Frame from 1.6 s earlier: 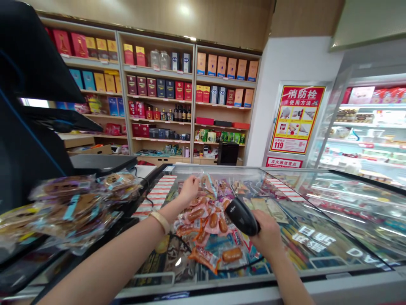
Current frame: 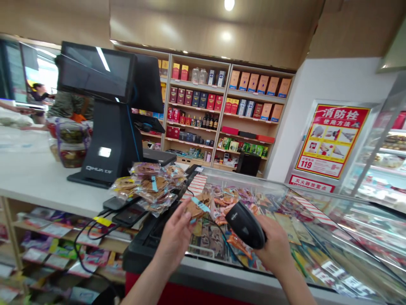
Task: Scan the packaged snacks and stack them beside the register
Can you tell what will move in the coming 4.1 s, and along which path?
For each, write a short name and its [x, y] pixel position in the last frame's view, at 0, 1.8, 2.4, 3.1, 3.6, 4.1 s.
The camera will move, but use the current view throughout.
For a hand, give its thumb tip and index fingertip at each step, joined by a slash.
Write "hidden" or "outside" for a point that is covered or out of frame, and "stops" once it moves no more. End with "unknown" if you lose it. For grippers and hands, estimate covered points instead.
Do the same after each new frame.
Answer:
black barcode scanner: [246, 225] [258, 192] [257, 199] [251, 203] [253, 206] [259, 203]
brown snack in clear and blue packet: hidden hidden [220, 183] [225, 190] [208, 177] [159, 167]
right hand: [247, 231]/[246, 221] [261, 199]/[259, 196] [259, 206]/[257, 204] [253, 209]/[254, 208] [257, 210]/[256, 210] [262, 209]/[260, 206]

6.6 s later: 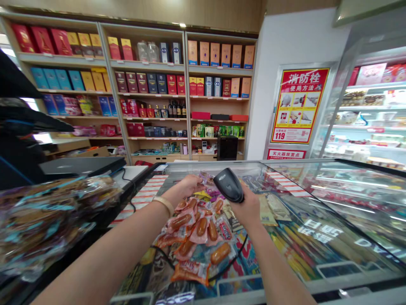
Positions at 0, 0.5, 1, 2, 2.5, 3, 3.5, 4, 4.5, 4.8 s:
black barcode scanner: [229, 186] [214, 200] [217, 198] [220, 202] [218, 203] [203, 189] [200, 209] [194, 214] [199, 208] [203, 203]
brown snack in purple packet: [206, 180] [176, 189] [176, 191] [44, 194] [48, 192] stops
small sausage in orange wrapper: hidden hidden hidden hidden hidden [161, 223] [147, 209] [145, 211] [139, 208] [130, 213]
left hand: [207, 180]/[202, 179] [181, 198]/[179, 193] [180, 201]/[178, 195] [39, 187]/[34, 189] [144, 218]/[155, 202] [163, 237]/[168, 212] [156, 209]/[153, 206] [155, 209]/[154, 205] [144, 211]/[150, 200] [131, 219]/[131, 215]
right hand: [232, 196]/[231, 189] [215, 210]/[214, 207] [215, 209]/[216, 206] [219, 212]/[219, 208] [220, 212]/[217, 207] [207, 201]/[204, 195] [203, 217]/[200, 216] [204, 223]/[197, 216] [203, 217]/[200, 213] [205, 214]/[205, 209]

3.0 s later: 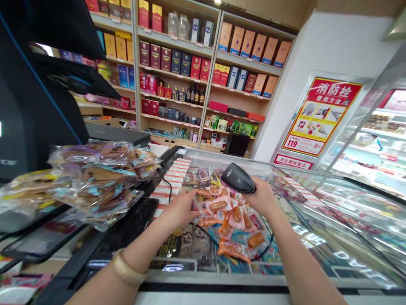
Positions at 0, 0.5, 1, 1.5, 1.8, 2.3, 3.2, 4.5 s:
black barcode scanner: [239, 179] [237, 197] [228, 199] [233, 195] [236, 191] [237, 190] [238, 191] [235, 195]
small sausage in orange wrapper: [199, 202] [196, 187] [193, 188] [183, 184] [174, 187] [158, 193] [158, 193] hidden
small sausage in orange wrapper: [218, 205] [218, 205] [218, 205] [218, 205] [218, 205] [219, 206] [201, 190] hidden
left hand: [197, 214]/[199, 193] [197, 188]/[192, 185] [197, 188]/[194, 185] [183, 188]/[187, 179] [167, 193]/[165, 189] [214, 216]/[222, 201] [199, 188]/[199, 193] [169, 193]/[168, 186]
right hand: [242, 190]/[239, 184] [240, 204]/[236, 202] [238, 209]/[231, 202] [237, 204]/[233, 199] [239, 201]/[238, 197] [240, 199]/[239, 198] [240, 200]/[239, 198] [238, 203]/[235, 200]

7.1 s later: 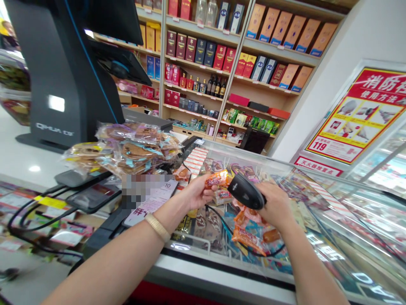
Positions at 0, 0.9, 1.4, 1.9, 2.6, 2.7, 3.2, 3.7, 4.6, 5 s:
black barcode scanner: [246, 191] [256, 186] [254, 188] [255, 186] [248, 190] [248, 190] [250, 188] [252, 185] [248, 189] [246, 190]
small sausage in orange wrapper: [218, 180] [179, 171] [179, 171] [179, 171] [179, 171] [179, 171] hidden hidden hidden hidden
small sausage in orange wrapper: hidden [225, 195] [228, 194] [227, 187] [220, 174] [219, 174] [198, 171] [181, 170] stops
left hand: [216, 179]/[221, 183] [210, 177]/[213, 161] [223, 206]/[228, 193] [222, 192]/[230, 181] [214, 179]/[219, 164] [214, 179]/[219, 163] [194, 168]/[200, 164] [212, 184]/[220, 174] [215, 176]/[215, 174] [216, 177]/[217, 174]

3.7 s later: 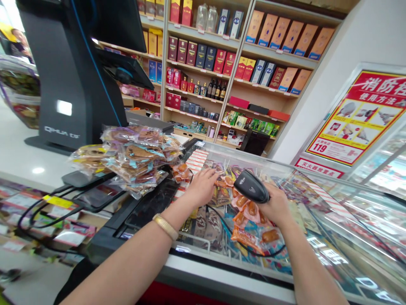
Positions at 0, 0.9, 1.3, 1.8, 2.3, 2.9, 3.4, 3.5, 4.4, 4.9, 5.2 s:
small sausage in orange wrapper: [223, 180] [218, 177] [218, 176] [202, 169] [167, 180] [163, 183] stops
small sausage in orange wrapper: hidden hidden hidden [226, 182] [226, 182] [228, 187] [219, 176] [220, 177] [193, 173] [174, 171] [174, 171]
left hand: [212, 185]/[220, 176] [215, 177]/[215, 175] [216, 178]/[217, 175] [200, 168]/[203, 165] [199, 174]/[202, 165] [226, 197]/[228, 189] [216, 174]/[217, 174] [217, 174]/[219, 174] [205, 168]/[211, 165] [218, 182]/[225, 177] [244, 226]/[249, 212]

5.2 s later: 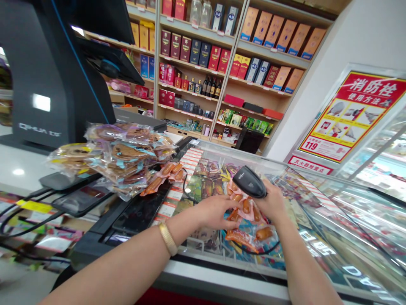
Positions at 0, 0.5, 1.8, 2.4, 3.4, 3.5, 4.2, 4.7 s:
black barcode scanner: [249, 182] [249, 183] [242, 188] [242, 188] [247, 184] [247, 184] [246, 184] [242, 188]
small sausage in orange wrapper: [233, 215] [220, 200] [208, 170] [207, 170] [172, 173] stops
small sausage in orange wrapper: [236, 198] [236, 198] [236, 198] [236, 198] [236, 198] [228, 197] [218, 181] [215, 176]
left hand: [238, 225]/[243, 211] [215, 204]/[221, 199] [214, 168]/[209, 172] [211, 172]/[208, 172] [217, 189]/[224, 182] [223, 201]/[229, 193] [209, 172]/[210, 178] [207, 168]/[207, 174]
right hand: [252, 191]/[250, 189] [250, 192]/[250, 189] [249, 196]/[244, 193] [248, 196]/[243, 192] [248, 192]/[248, 192] [248, 193]/[248, 191] [249, 193]/[248, 192] [248, 197]/[242, 192]

